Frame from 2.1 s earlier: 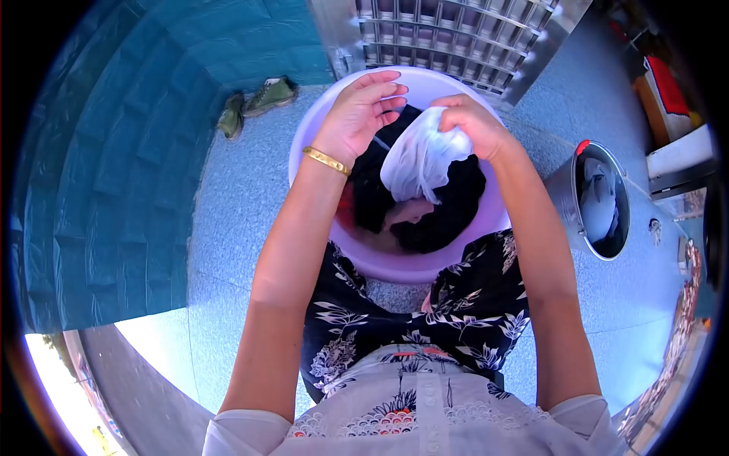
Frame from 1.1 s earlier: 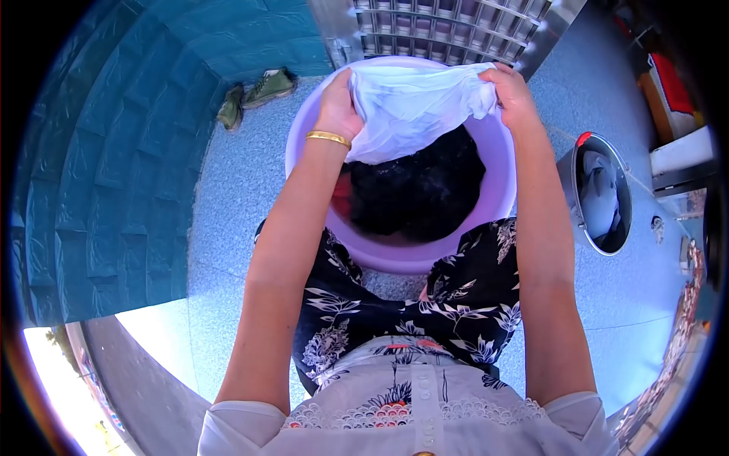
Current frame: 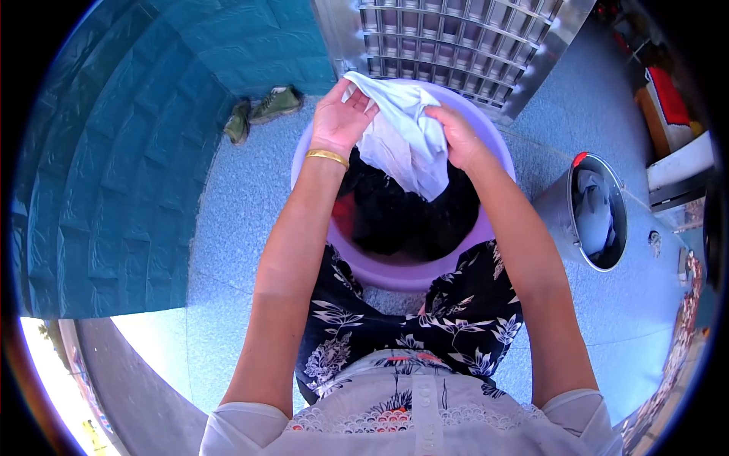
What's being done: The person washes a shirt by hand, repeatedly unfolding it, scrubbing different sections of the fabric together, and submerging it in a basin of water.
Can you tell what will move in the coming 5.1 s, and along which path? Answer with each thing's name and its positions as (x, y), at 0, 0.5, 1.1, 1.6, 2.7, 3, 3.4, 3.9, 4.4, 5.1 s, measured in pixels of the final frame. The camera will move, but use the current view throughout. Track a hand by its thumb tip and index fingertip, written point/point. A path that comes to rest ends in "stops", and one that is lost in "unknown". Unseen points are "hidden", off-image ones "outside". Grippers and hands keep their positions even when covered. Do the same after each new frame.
white printed shirt: (406, 135) (429, 147) (401, 149) (407, 145) (420, 151) (415, 120) (417, 77) (420, 53) (411, 125) (385, 106)
left hand: (343, 79)/(355, 80) (416, 107)/(414, 102) (334, 85)/(335, 75) (378, 93)/(356, 89) (418, 120)/(413, 124) (342, 92)/(355, 91) (272, 30)/(270, 23) outside outside outside
right hand: (427, 109)/(413, 105) (450, 88)/(432, 90) (422, 133)/(419, 111) (446, 90)/(424, 102) (430, 106)/(421, 110) (482, 83)/(474, 82) (562, 66)/(554, 58) (619, 38)/(614, 35) (522, 110)/(512, 82) (416, 134)/(417, 133)

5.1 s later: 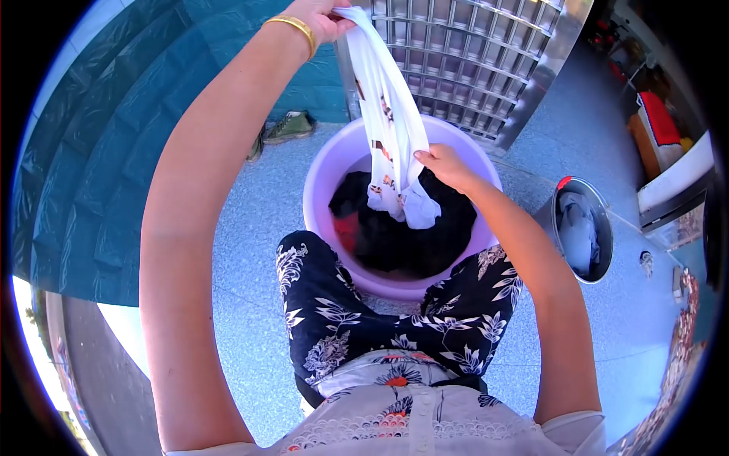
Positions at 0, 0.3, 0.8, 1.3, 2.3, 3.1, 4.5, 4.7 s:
white printed shirt: (392, 131) (399, 112) (416, 102) (452, 118) (418, 199) (424, 199) (395, 188) (391, 178)
left hand: (343, 3)/outside (285, 1)/outside outside (332, 100)/(347, 102) (364, 184)/(369, 187) (392, 211)/(380, 206) (381, 135)/(380, 135) (388, 130)/(387, 128)
right hand: (416, 156)/(417, 156) (483, 101)/(474, 107) (535, 76)/(524, 76) (535, 27)/(526, 27) (483, 305)/(489, 291) (482, 292)/(486, 284) (390, 200)/(388, 196) (401, 175)/(403, 164)

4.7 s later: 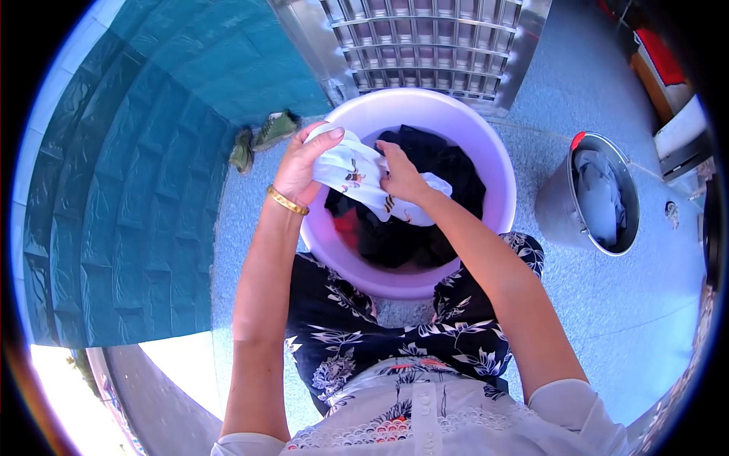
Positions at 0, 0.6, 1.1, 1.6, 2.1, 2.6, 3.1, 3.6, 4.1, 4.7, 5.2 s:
white printed shirt: (367, 178) (392, 192) (398, 213) (405, 204) (403, 202) (402, 205) (401, 175) (382, 157) (382, 188) (395, 196) (388, 194)
left hand: (337, 132)/(338, 128) (351, 155)/(361, 151) (367, 158)/(381, 160) (361, 155)/(372, 166) (362, 151)/(371, 160) (366, 150)/(375, 160) (404, 167)/(391, 140) (342, 141)/(368, 133) (358, 154)/(374, 158) (380, 148)/(393, 150) (394, 168)/(365, 117)
right hand: (385, 166)/(385, 153) (401, 158)/(389, 145) (370, 167)/(377, 173) (348, 190)/(359, 194) (347, 200)/(353, 200) (344, 195)/(357, 196) (396, 126)/(389, 126) (355, 162)/(360, 143) (345, 186)/(353, 180) (379, 137)/(388, 138) (394, 153)/(375, 141)

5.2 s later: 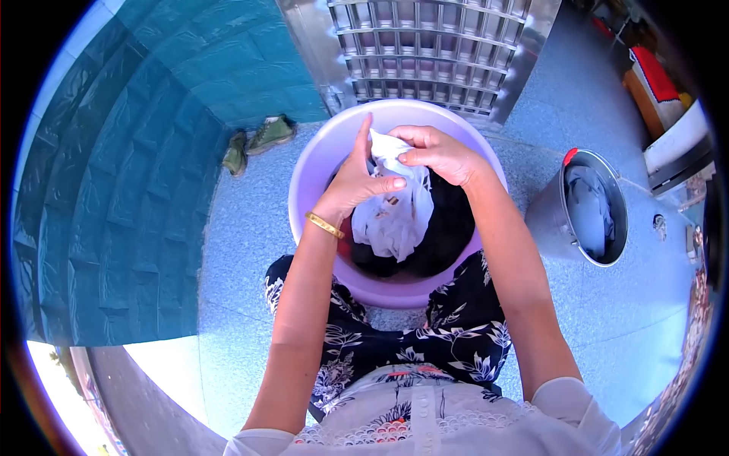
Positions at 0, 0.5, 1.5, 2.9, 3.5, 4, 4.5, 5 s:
white printed shirt: (394, 201) (371, 185) (389, 234) (380, 193) (375, 206) (387, 222) (392, 207) (408, 196)
left hand: (404, 176)/(374, 125) (298, 133)/(312, 126) (372, 165)/(381, 173) (321, 131)/(340, 127) (347, 155)/(357, 155) (361, 163)/(371, 168) (363, 164)/(374, 175) (410, 214)/(398, 188)
right hand: (403, 162)/(384, 149) (410, 151)/(402, 148) (355, 182)/(367, 188) (387, 176)/(389, 169) (360, 184)/(355, 175) (355, 179)/(367, 178) (342, 208)/(356, 209) (420, 110)/(422, 133)

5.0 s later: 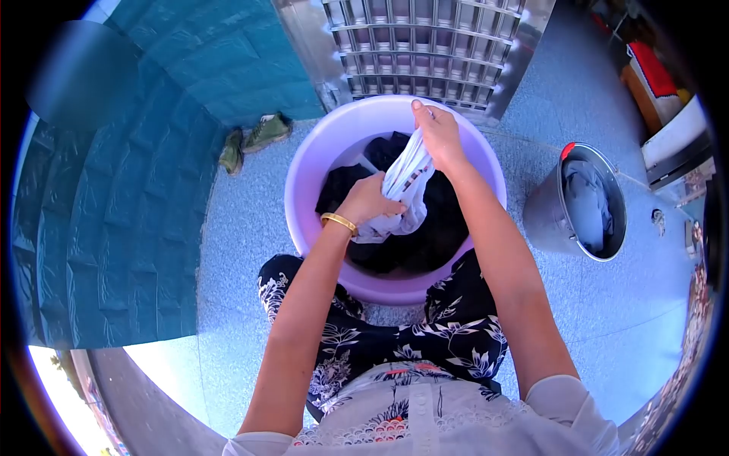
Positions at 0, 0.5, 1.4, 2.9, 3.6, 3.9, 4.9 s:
white printed shirt: (403, 192) (359, 170) (380, 197) (383, 189) (397, 198) (391, 196) (389, 169)
left hand: (406, 209)/(393, 184) (300, 136)/(309, 133) (355, 163)/(356, 176) (324, 142)/(351, 134) (346, 151)/(358, 170) (353, 150)/(367, 160) (348, 139)/(352, 141)
right hand: (415, 105)/(417, 128) (401, 142)/(395, 138) (342, 200)/(352, 203) (381, 149)/(376, 145) (342, 190)/(354, 193) (339, 188)/(351, 190) (434, 103)/(430, 91)

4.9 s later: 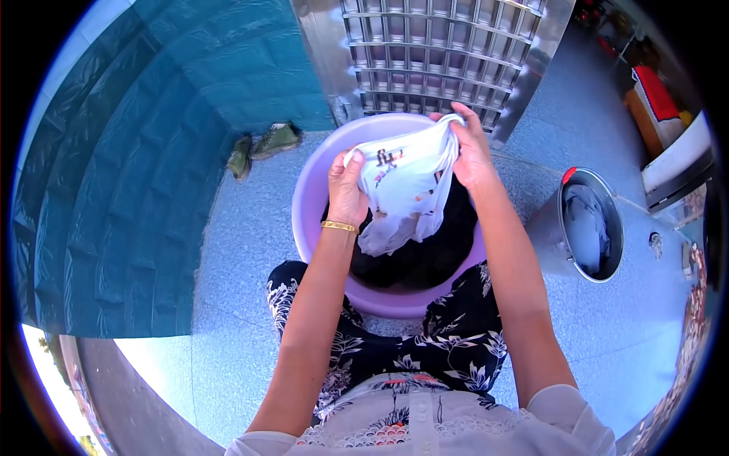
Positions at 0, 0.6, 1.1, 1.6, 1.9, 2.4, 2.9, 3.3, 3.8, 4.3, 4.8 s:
white printed shirt: (402, 185) (399, 232) (413, 225) (401, 216) (406, 203) (404, 203) (407, 203) (407, 202) (411, 201) (415, 179) (402, 179)
left hand: (365, 153)/(369, 156) (372, 163)/(388, 171) (355, 176)/(371, 180) (364, 151)/(391, 161) (404, 182)/(408, 178) (397, 179)/(408, 173) (405, 184)/(410, 172) (407, 189)/(410, 173) (415, 193)/(417, 177) (355, 147)/(365, 148) (346, 140)/(346, 145)
right hand: (447, 125)/(444, 113) (376, 179)/(382, 181) (354, 205)/(359, 203) (390, 173)/(390, 197) (419, 144)/(403, 155) (419, 152)/(402, 163) (417, 158)/(404, 162) (414, 160)/(403, 163) (436, 137)/(421, 142) (501, 113)/(485, 115) (465, 128)/(464, 118)

